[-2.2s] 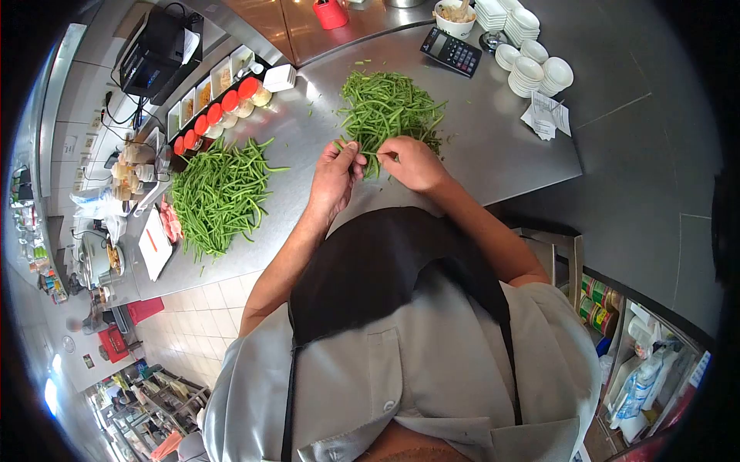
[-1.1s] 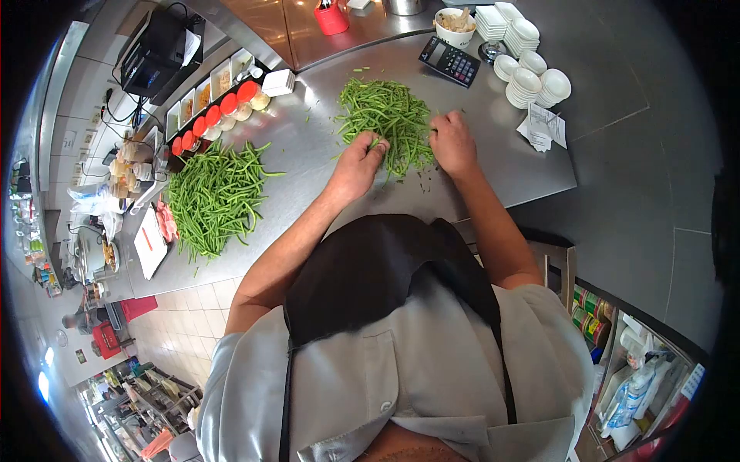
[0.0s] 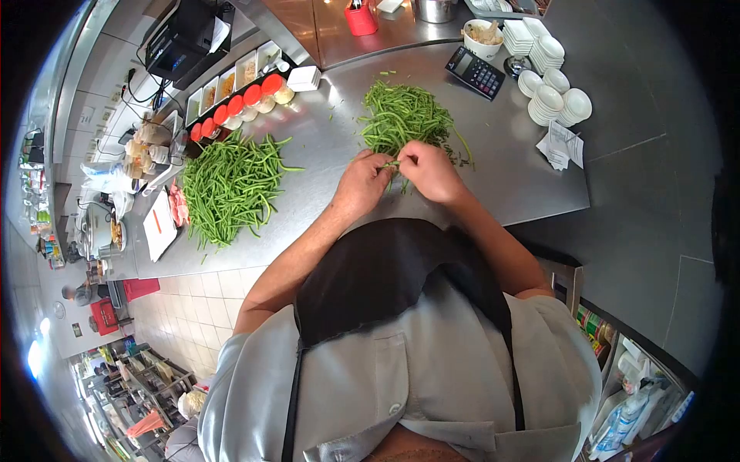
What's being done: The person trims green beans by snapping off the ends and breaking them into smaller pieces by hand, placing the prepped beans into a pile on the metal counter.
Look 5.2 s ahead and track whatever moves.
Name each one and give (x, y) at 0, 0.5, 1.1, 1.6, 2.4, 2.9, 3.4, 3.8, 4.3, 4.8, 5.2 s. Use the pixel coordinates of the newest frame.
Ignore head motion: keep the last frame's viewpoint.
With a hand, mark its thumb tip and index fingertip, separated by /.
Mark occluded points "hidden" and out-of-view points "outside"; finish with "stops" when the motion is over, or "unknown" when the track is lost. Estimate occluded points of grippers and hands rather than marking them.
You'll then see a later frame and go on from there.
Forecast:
handful of green beans: (383, 166) (350, 145) (355, 183) (343, 171) (313, 176) (337, 177) (341, 174) (348, 177) (374, 172) (373, 157) (367, 163)
left hand: (392, 167)/(392, 162) (355, 142)/(366, 143) (351, 169)/(358, 166) (353, 176)/(348, 172) (317, 168)/(322, 167) (335, 163)/(341, 163) (353, 175)/(355, 173) (358, 179)/(353, 174) (376, 181)/(375, 169) (375, 172)/(368, 164) (371, 174)/(364, 169)
right hand: (403, 161)/(403, 161) (398, 157)/(400, 153) (399, 126)/(404, 125) (358, 169)/(356, 163) (396, 156)/(399, 153) (382, 173)/(386, 167) (393, 174)/(402, 168) (394, 160)/(393, 157) (396, 157)/(393, 155) (388, 156)/(384, 150) (400, 157)/(396, 152)

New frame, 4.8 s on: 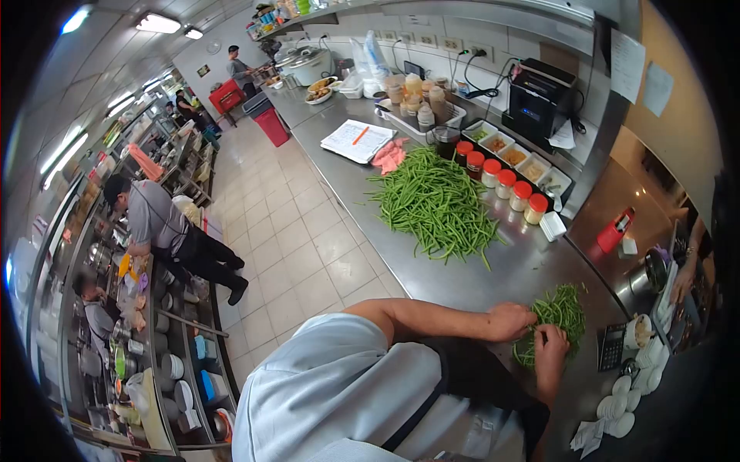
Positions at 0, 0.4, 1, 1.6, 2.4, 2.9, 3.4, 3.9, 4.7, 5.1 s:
handful of green beans: (532, 326) (526, 324) (523, 337) (521, 325) (511, 328) (529, 340) (527, 340) (520, 341) (526, 315) (524, 325)
left hand: (522, 333)/(525, 325) (520, 332)/(521, 324) (521, 338)/(525, 334) (526, 329)/(526, 331) (523, 320)/(523, 325) (528, 347)/(532, 340) (528, 348)/(528, 342) (517, 346)/(518, 341) (532, 319)/(534, 321) (529, 330)/(532, 332)
right hand: (538, 336)/(541, 331) (540, 343)/(542, 339) (525, 355)/(524, 349) (518, 354)/(517, 352) (542, 355)/(548, 354) (534, 354)/(539, 354) (535, 347)/(534, 347) (532, 353)/(533, 351) (534, 351)/(537, 344) (523, 349)/(518, 352)

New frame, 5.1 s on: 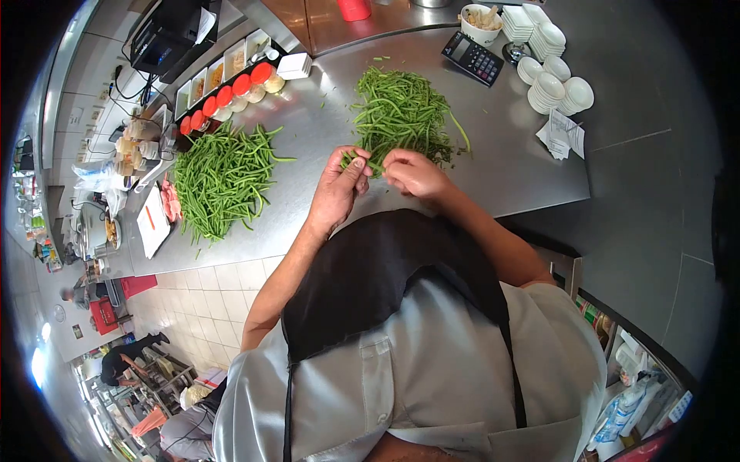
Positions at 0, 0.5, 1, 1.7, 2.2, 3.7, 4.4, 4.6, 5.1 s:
handful of green beans: (350, 162) (347, 178) (351, 149) (365, 146) (380, 151) (360, 149) (349, 165) (342, 166) (351, 146)
left hand: (359, 159)/(366, 155) (338, 160)/(348, 160) (363, 148)/(368, 151) (380, 151)/(380, 149) (388, 154)/(389, 145) (371, 149)/(378, 146) (343, 144)/(353, 150) (340, 145)/(348, 151) (368, 144)/(373, 145)
right hand: (387, 170)/(387, 177) (400, 165)/(399, 162) (411, 141)/(408, 139) (422, 144)/(421, 139) (400, 146)/(399, 143) (390, 173)/(393, 175) (398, 118)/(400, 117) (404, 126)/(405, 123) (378, 150)/(379, 143)

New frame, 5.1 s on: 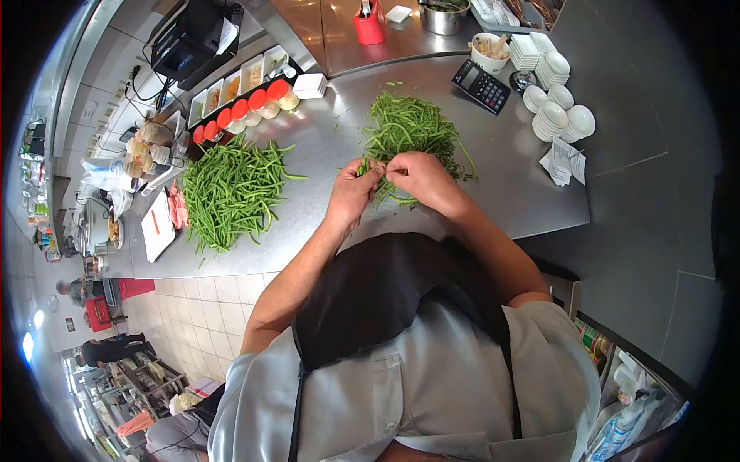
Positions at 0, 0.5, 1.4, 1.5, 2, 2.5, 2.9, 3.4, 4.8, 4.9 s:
handful of green beans: (363, 169) (371, 182) (342, 177) (334, 181) (361, 174) (380, 152) (391, 170) (376, 172) (362, 177) (363, 177)
left hand: (380, 168)/(384, 168) (384, 179)/(385, 180) (351, 167)/(359, 167) (335, 167)/(343, 168) (368, 170)/(374, 173) (391, 159)/(387, 151) (395, 182)/(388, 177) (375, 184)/(371, 171) (374, 173)/(382, 174) (370, 169)/(378, 170)
right hand: (389, 173)/(390, 167) (387, 183)/(391, 181) (386, 212)/(386, 212) (385, 207)/(389, 206) (404, 146)/(409, 139) (427, 152)/(423, 143) (413, 164)/(405, 158) (405, 167)/(403, 162) (407, 171)/(404, 170) (400, 185)/(398, 184)

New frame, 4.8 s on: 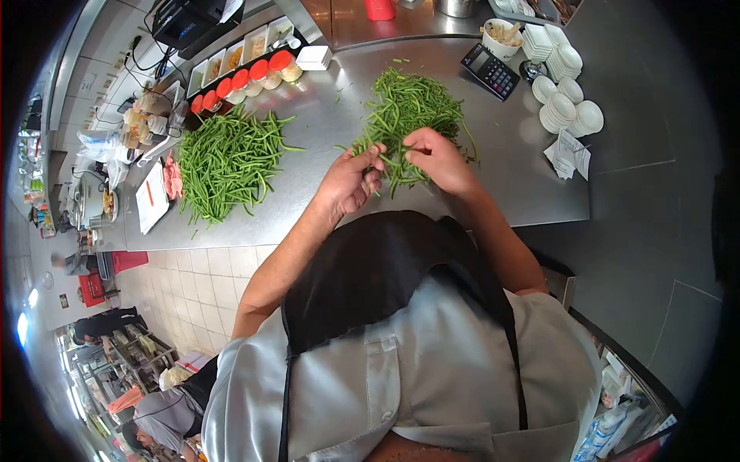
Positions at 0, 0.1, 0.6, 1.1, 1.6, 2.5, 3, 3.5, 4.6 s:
handful of green beans: (362, 151) (363, 151) (357, 172) (346, 183) (380, 151) (350, 145) (348, 173) hidden hidden
short curved green bean: hidden hidden (352, 152) (348, 154) (342, 147) (348, 133) (346, 152) stops
left hand: (374, 148)/(383, 149) (371, 144)/(379, 145) (368, 163)/(374, 160) (343, 158)/(351, 165) (386, 156)/(384, 147) (364, 143)/(367, 141) (360, 167)/(363, 167) (247, 151)/(236, 142) (394, 140)/(401, 144)
right hand: (409, 148)/(406, 147) (400, 161)/(398, 161) (396, 185)/(392, 194) (408, 143)/(402, 144) (403, 146)/(403, 142) (395, 146)/(395, 150) (396, 166)/(393, 172) (441, 136)/(443, 134) (411, 162)/(410, 155)

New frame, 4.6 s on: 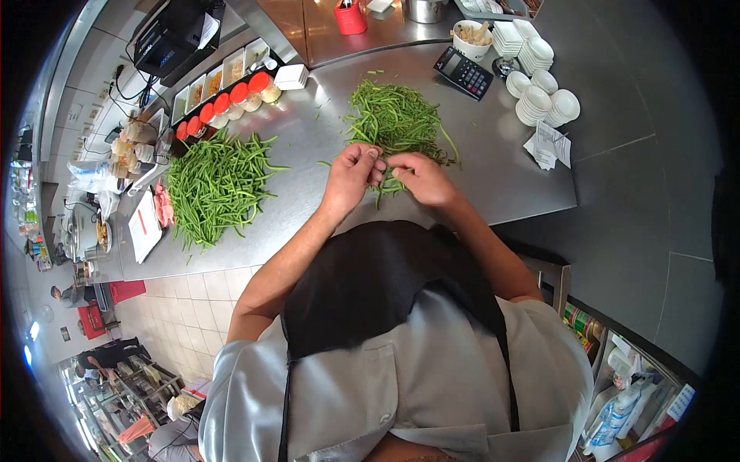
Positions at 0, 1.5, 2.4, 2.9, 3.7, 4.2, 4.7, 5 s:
green bean: hidden hidden (387, 148) (367, 170) (334, 187) (349, 182) (330, 175) (347, 175)
left hand: (373, 151)/(381, 154) (247, 171)/(244, 177) (378, 153)/(379, 159) (354, 158)/(363, 162) (335, 184)/(346, 189) (350, 183)/(353, 182) (334, 175)/(336, 176) (346, 159)/(350, 166)
right hand: (392, 171)/(390, 164) (373, 140)/(386, 134) (395, 138)/(392, 135) (384, 170)/(383, 169) (370, 206)/(371, 206) (382, 185)/(389, 183) (361, 164)/(371, 161) (350, 190)/(357, 186)

